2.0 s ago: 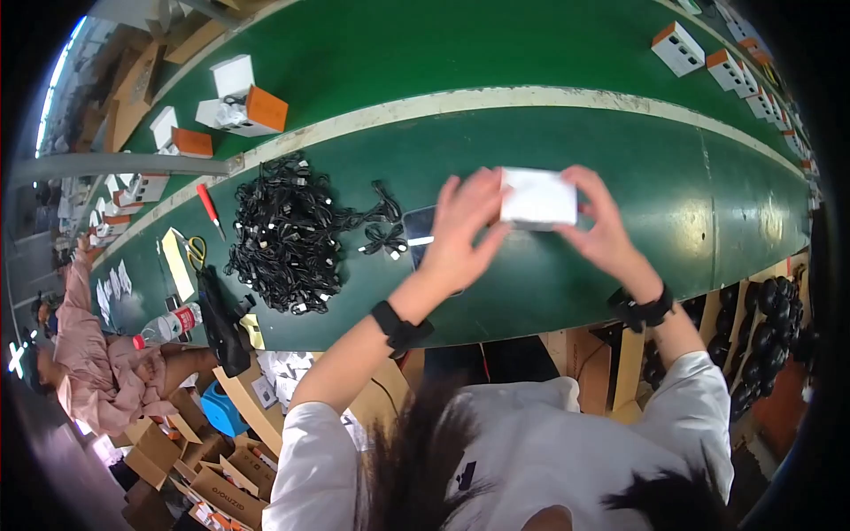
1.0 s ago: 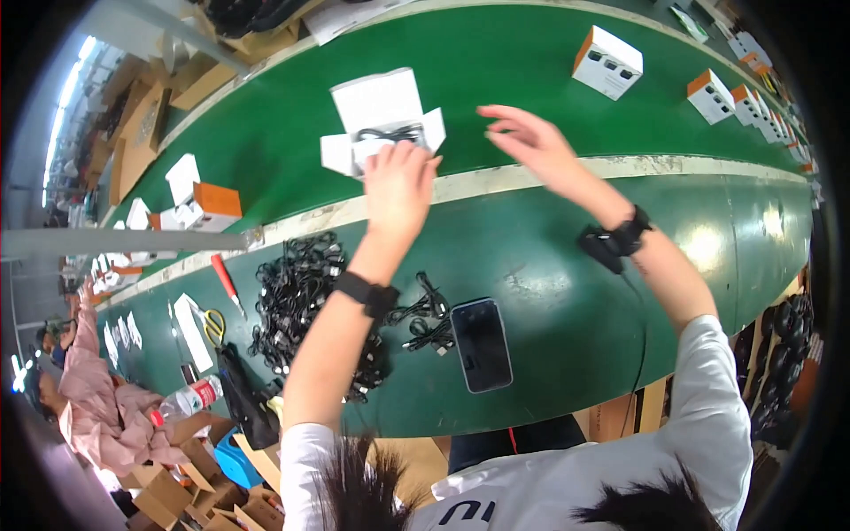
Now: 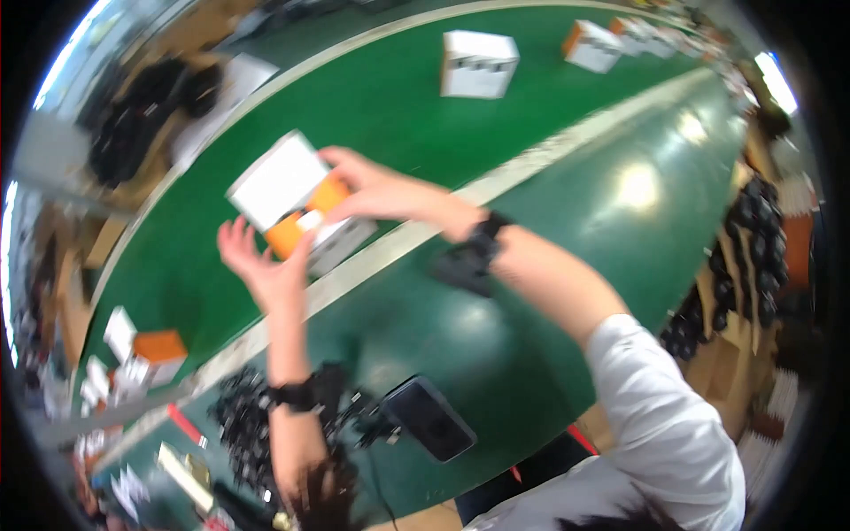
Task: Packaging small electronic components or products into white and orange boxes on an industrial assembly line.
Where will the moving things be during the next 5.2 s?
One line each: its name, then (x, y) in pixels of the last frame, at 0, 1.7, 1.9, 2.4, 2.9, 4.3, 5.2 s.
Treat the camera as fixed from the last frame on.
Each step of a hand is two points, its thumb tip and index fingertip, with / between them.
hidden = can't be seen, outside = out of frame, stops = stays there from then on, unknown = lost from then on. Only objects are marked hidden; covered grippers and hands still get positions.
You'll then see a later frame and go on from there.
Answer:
white and orange box: (316, 223) (432, 84) (438, 72) (466, 47) stops
white and orange box: (154, 358) (154, 358) (167, 331) (215, 286) (264, 249) (294, 222) (410, 79)
white and orange box: hidden hidden (115, 386) (115, 386) (115, 386) (115, 386) (160, 312)
left hand: (308, 235)/(227, 222) (178, 294)/(155, 283) (162, 293)/(123, 297) (234, 262)/(226, 273) (219, 274)/(212, 258) (330, 247)/(312, 209) (189, 283)/(188, 281)
right hand: (328, 223)/(311, 168) (459, 102)/(446, 65) (501, 92)/(488, 56) (339, 222)/(303, 190) (297, 238)/(275, 231) (359, 222)/(333, 191) (358, 179)/(330, 149)

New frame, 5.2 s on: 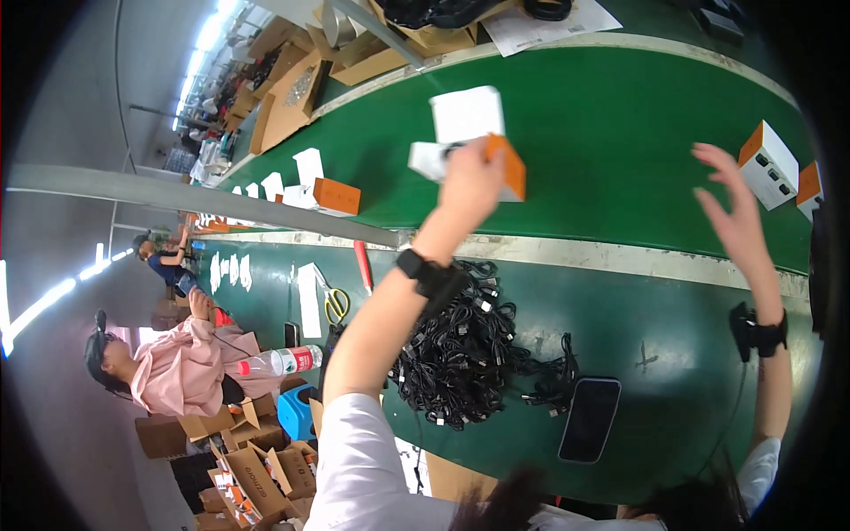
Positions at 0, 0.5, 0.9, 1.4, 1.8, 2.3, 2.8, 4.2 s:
white and orange box: (478, 162) (624, 173) (626, 174) (654, 181) (659, 178) (758, 152) hidden hidden
white and orange box: (328, 194) (328, 194) (328, 194) (328, 194) (328, 194) (366, 189) (522, 151) (638, 168)
left hand: (499, 152)/(493, 149) (547, 146)/(531, 124) (592, 154)/(549, 110) (624, 182)/(631, 151) (642, 207)/(651, 163) (374, 183)/(333, 177) (546, 144)/(535, 150) (624, 176)/(623, 139)
right hand: (706, 194)/(701, 150) (625, 174)/(626, 159) (638, 161)/(646, 123) (662, 192)/(647, 172) (672, 208)/(674, 172) (779, 173)/(781, 147) (612, 167)/(606, 126) (662, 176)/(644, 149)

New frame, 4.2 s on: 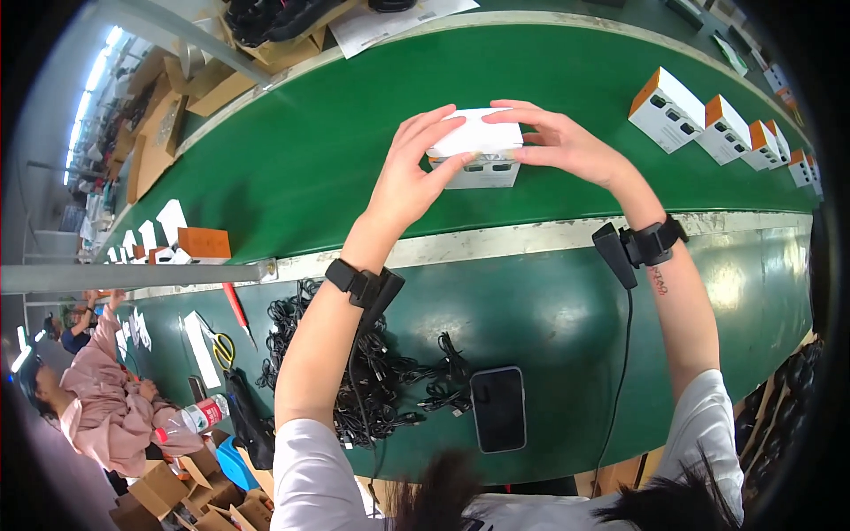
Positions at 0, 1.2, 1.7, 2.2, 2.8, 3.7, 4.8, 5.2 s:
white and orange box: (475, 147) (549, 135) (559, 138) (637, 104) (707, 119) stops
white and orange box: (197, 246) (197, 246) (197, 246) (233, 232) (493, 143) (563, 165) (602, 162) (631, 123)
left hand: (467, 160)/(462, 122) (496, 148)/(510, 120) (531, 174)/(541, 143) (249, 224)/(219, 219) (474, 150)/(479, 155) (530, 167)/(500, 100) (566, 181)/(578, 162) (357, 153)/(327, 122)
right hand: (510, 150)/(487, 127) (549, 148)/(537, 131) (565, 163)/(559, 134) (659, 120)/(659, 97) (503, 153)/(495, 113) (569, 151)/(551, 131) (602, 192)/(609, 173) (659, 143)/(659, 113)

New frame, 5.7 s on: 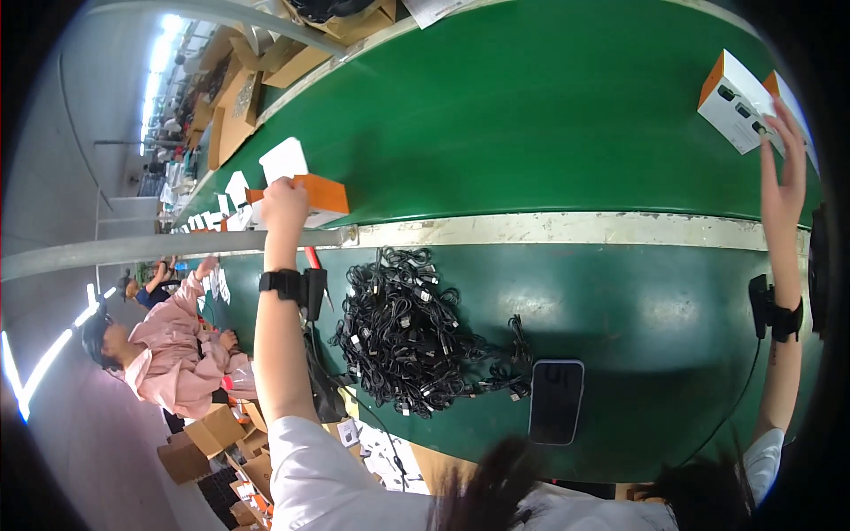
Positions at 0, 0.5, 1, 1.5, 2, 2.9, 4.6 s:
white and orange box: (305, 198) (554, 118) (585, 121) (603, 122) (640, 124) (676, 129) hidden
white and orange box: hidden (283, 206) (283, 206) (283, 206) (283, 206) (283, 206) (345, 162)
left hand: (299, 183)/(292, 190) (567, 109)/(553, 99) (573, 137)/(561, 128) (587, 112)/(585, 103) (568, 106)/(561, 69) (619, 109)/(631, 89) (380, 134)/(377, 140)

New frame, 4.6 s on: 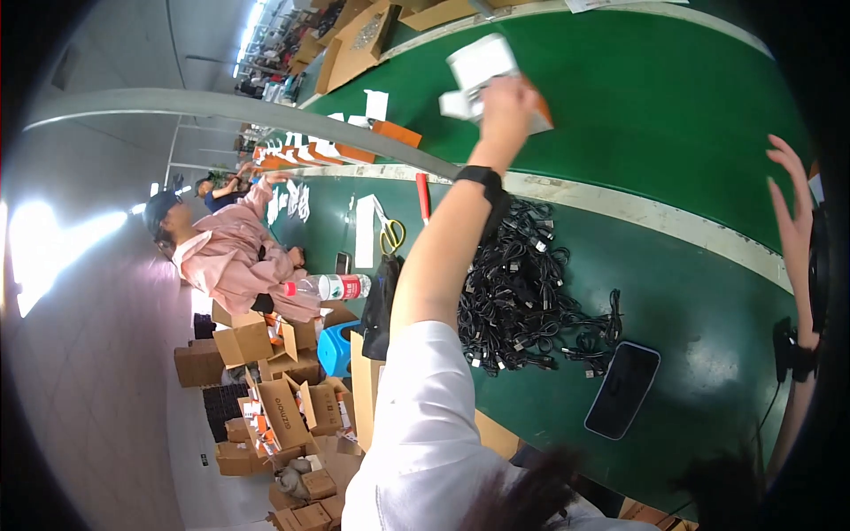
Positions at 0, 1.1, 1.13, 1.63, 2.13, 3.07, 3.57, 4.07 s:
white and orange box: (499, 98) (691, 129) (690, 130) (715, 137) (733, 147) hidden hidden hidden
white and orange box: (389, 134) (389, 134) (389, 134) (389, 134) (389, 134) (389, 134) (466, 130) (678, 121)
left hand: (524, 90)/(519, 95) (657, 105)/(610, 56) (658, 104)/(611, 55) (681, 145)/(687, 107) (698, 147)/(704, 122) (578, 103)/(559, 60) (460, 112)/(448, 117) (645, 100)/(624, 55)

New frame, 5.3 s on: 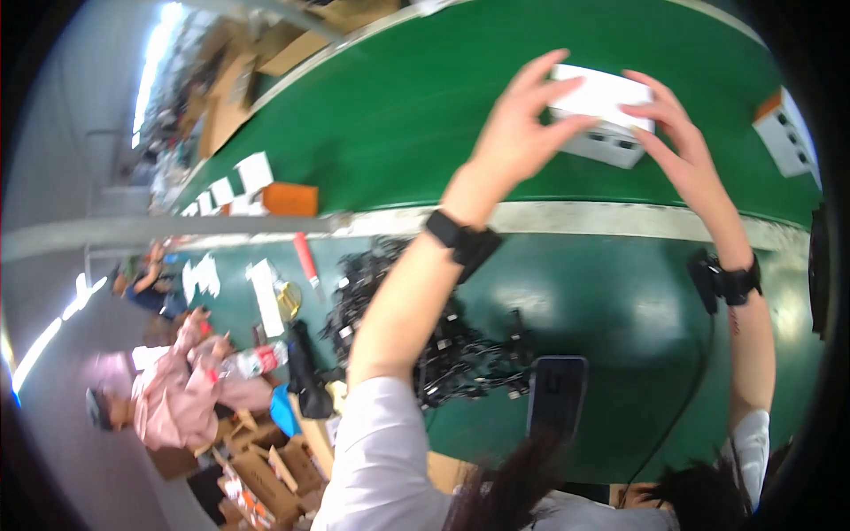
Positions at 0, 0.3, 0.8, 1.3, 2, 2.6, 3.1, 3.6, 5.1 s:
white and orange box: (604, 115) (608, 110) (692, 100) (752, 100) (771, 109) (771, 109) (771, 109) (771, 109) hidden
white and orange box: (282, 200) (282, 200) (270, 199) (322, 171) (608, 103) (634, 114) (663, 117) (676, 120) (752, 95)
white and orange box: hidden hidden hidden (259, 206) (259, 206) (259, 206) (259, 206) (259, 206) (298, 184)
left hand: (589, 127)/(580, 86) (608, 147)/(606, 101) (316, 186)/(274, 171) (337, 149)/(326, 150) (512, 88)/(492, 67) (579, 112)/(559, 58) (608, 134)/(615, 92) (626, 129)/(640, 100) (298, 163)/(296, 168)

